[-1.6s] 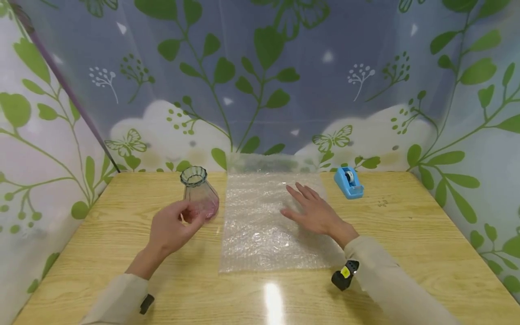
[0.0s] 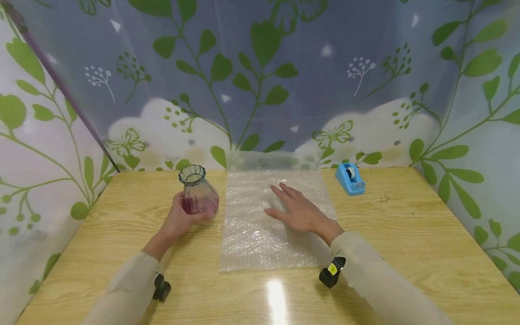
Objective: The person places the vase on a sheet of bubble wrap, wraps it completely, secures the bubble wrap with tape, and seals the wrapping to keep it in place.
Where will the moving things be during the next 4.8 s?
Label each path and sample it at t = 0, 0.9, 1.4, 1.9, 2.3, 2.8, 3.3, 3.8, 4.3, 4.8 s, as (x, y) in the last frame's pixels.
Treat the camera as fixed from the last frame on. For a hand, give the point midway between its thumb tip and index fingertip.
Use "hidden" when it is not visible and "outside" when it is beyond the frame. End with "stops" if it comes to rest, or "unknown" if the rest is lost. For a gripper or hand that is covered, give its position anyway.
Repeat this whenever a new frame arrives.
purple and blue glass vase: (198, 193) (198, 192) (199, 191) (213, 190) (226, 190) (239, 192) (254, 199) (262, 202) (268, 204) (272, 206)
left hand: (201, 199) (201, 201) (203, 199) (215, 198) (223, 196) (229, 197) (238, 200) (245, 201) (252, 202) (260, 203)

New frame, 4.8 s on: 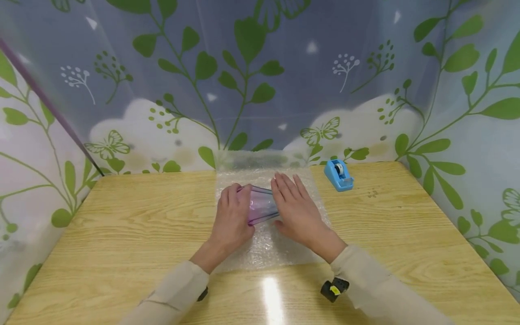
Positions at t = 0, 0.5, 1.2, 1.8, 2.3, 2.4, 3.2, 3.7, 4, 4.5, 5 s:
purple and blue glass vase: (262, 205) (267, 207) (270, 207) (273, 209) (274, 211) (275, 212) (276, 219) (277, 228) (278, 233) (279, 238) (279, 240)
left hand: (250, 202) (255, 205) (254, 204) (259, 207) (261, 211) (261, 211) (262, 215) (267, 226) (268, 230) (269, 235) (269, 236)
right hand: (273, 200) (275, 198) (280, 201) (282, 201) (272, 210) (274, 210) (272, 215) (272, 225) (273, 230) (274, 235) (274, 236)

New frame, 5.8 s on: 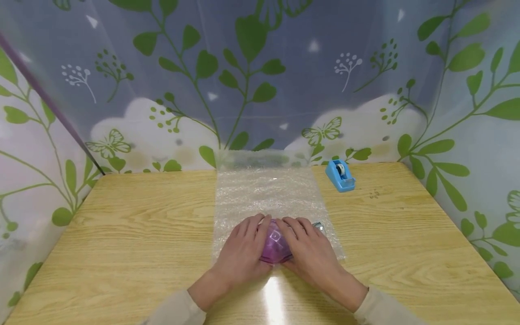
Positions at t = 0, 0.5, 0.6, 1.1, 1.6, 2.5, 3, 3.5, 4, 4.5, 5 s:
left hand: (271, 236) (273, 240) (273, 240) (272, 242) (268, 242) (269, 235) (268, 227) (271, 233) (270, 230) (270, 227) (268, 221)
right hand: (278, 238) (278, 238) (279, 238) (281, 243) (282, 240) (282, 237) (282, 237) (282, 237) (283, 227) (279, 230) (279, 227)

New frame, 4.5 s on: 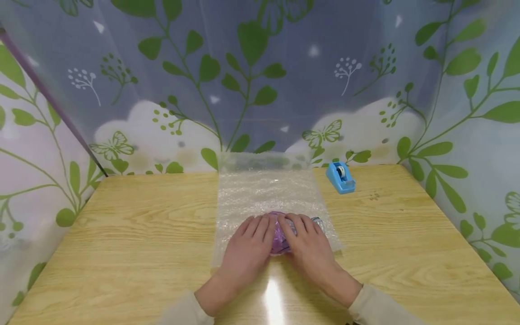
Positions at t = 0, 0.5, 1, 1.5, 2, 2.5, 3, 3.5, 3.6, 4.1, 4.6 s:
purple and blue glass vase: (284, 232) (284, 230) (282, 229) (283, 227) (282, 224) (280, 221) stops
right hand: (281, 231) (280, 228) (281, 229) (283, 228) (282, 223) (279, 222) stops

